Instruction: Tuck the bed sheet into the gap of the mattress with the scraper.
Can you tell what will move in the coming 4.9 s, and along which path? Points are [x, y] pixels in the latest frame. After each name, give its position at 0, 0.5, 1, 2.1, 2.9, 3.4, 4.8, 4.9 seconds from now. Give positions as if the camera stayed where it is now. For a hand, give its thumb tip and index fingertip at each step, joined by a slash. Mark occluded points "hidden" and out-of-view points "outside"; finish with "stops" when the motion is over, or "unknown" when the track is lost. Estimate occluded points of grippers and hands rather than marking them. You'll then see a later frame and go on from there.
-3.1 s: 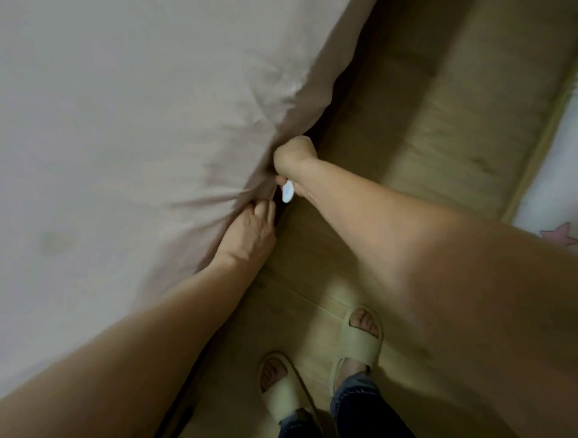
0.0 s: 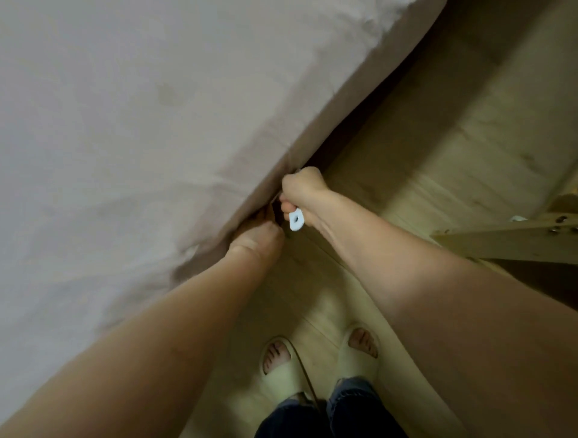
white plastic scraper: [295, 217] [269, 252] [237, 295] [204, 307] [210, 319] [174, 332] [228, 266] [239, 267]
pale pink bed sheet: [154, 126] [149, 167] [145, 212] [153, 213] [148, 232] [143, 228] [140, 210] [139, 214]

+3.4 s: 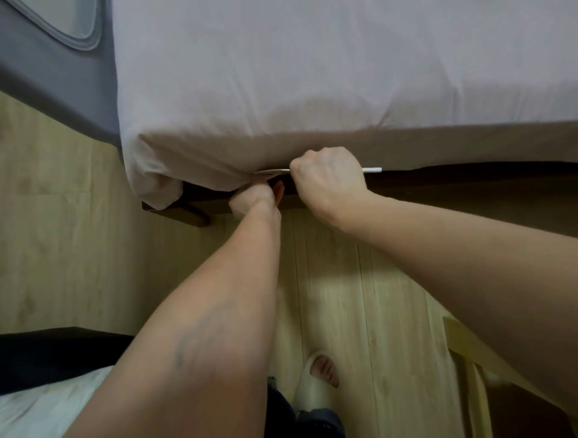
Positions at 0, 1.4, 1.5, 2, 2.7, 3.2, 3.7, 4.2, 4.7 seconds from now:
white plastic scraper: [284, 171] [358, 167] [375, 173] [443, 168] [419, 163] [293, 175] [267, 177] [237, 171] [195, 176]
pale pink bed sheet: [325, 81] [337, 67] [337, 68] [419, 74] [380, 62] [347, 60] [330, 59] [330, 51] [291, 54]
left hand: [269, 181]/[263, 180] [315, 167]/[314, 164] [328, 173]/[327, 165] [373, 161]/[365, 153] [315, 171]/[301, 166] [233, 171]/[229, 165] [215, 184]/[203, 175] [181, 157]/[168, 152] [149, 177]/[131, 183]
right hand: [312, 162]/[306, 172] [387, 161]/[378, 170] [408, 170]/[396, 180] [476, 163]/[460, 171] [452, 160]/[440, 170] [328, 170]/[317, 182] [302, 171]/[292, 185] [258, 165]/[252, 166] [229, 174]/[219, 186]

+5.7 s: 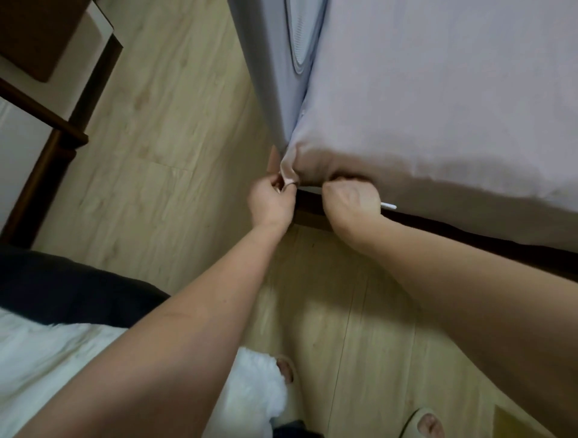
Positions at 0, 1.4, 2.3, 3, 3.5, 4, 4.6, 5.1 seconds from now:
white plastic scraper: [313, 190] [339, 187] [309, 179] outside outside outside outside hidden
pale pink bed sheet: [438, 117] [452, 121] [461, 112] outside stops
left hand: [291, 181]/[293, 189] [302, 192]/[304, 172] [301, 179]/[303, 175] [356, 102]/[340, 90] [379, 57]/[344, 64] outside outside outside
right hand: [335, 187]/[328, 192] [382, 197]/[370, 199] [330, 186]/[319, 187] outside outside outside outside unknown

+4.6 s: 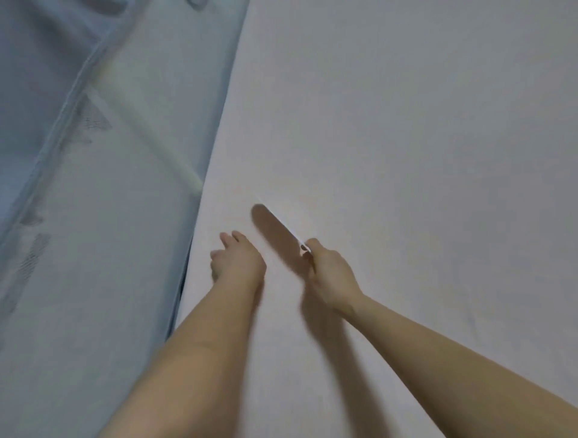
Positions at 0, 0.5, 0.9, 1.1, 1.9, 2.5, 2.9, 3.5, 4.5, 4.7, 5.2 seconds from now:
white plastic scraper: [291, 234] outside hidden outside outside outside outside outside outside outside outside
left hand: [254, 252]/[234, 233] [496, 301]/[450, 278] unknown
right hand: [319, 264]/[306, 250] outside unknown

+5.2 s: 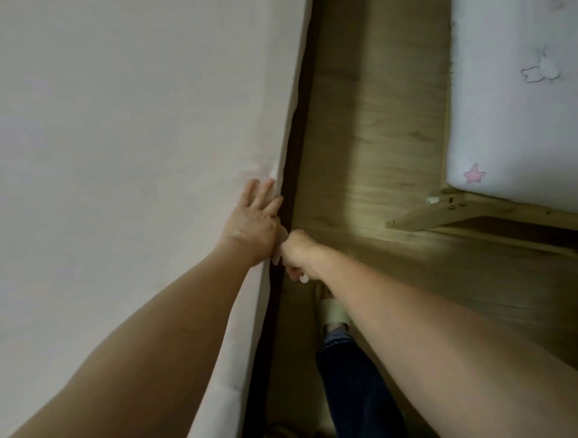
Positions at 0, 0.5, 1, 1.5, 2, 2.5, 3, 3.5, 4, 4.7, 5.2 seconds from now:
white plastic scraper: [280, 244] [172, 423] hidden hidden hidden hidden hidden hidden hidden hidden hidden
left hand: [278, 238]/[279, 216] outside unknown
right hand: [285, 250]/[280, 257] outside unknown

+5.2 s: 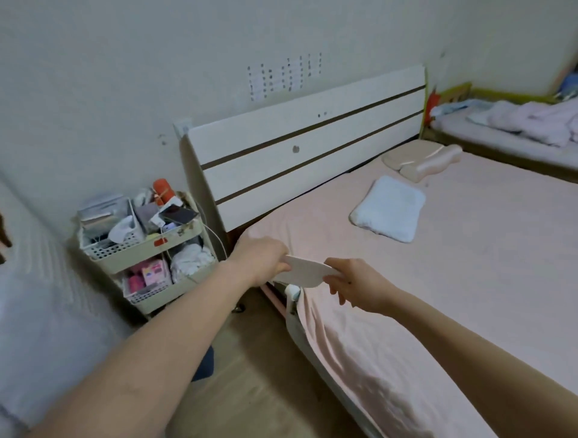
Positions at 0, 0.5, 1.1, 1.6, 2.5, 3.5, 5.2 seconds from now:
white plastic scraper: [307, 272] [276, 197] [271, 212] [269, 221] [256, 221] [279, 202] [310, 196]
pale pink bed sheet: [470, 266] [470, 266] [307, 212] [302, 222] [289, 211] [303, 203] [335, 201]
left hand: [292, 260]/[280, 258] [246, 197]/[247, 201] [241, 225]/[238, 230] [241, 238]/[247, 248] [245, 222]/[245, 228] [261, 208]/[261, 206] [295, 201]/[294, 203]
right hand: [327, 273]/[325, 282] [287, 203]/[285, 207] [267, 218]/[267, 223] [262, 231]/[261, 235] [246, 229]/[247, 231] [281, 207]/[278, 208] [311, 201]/[309, 201]

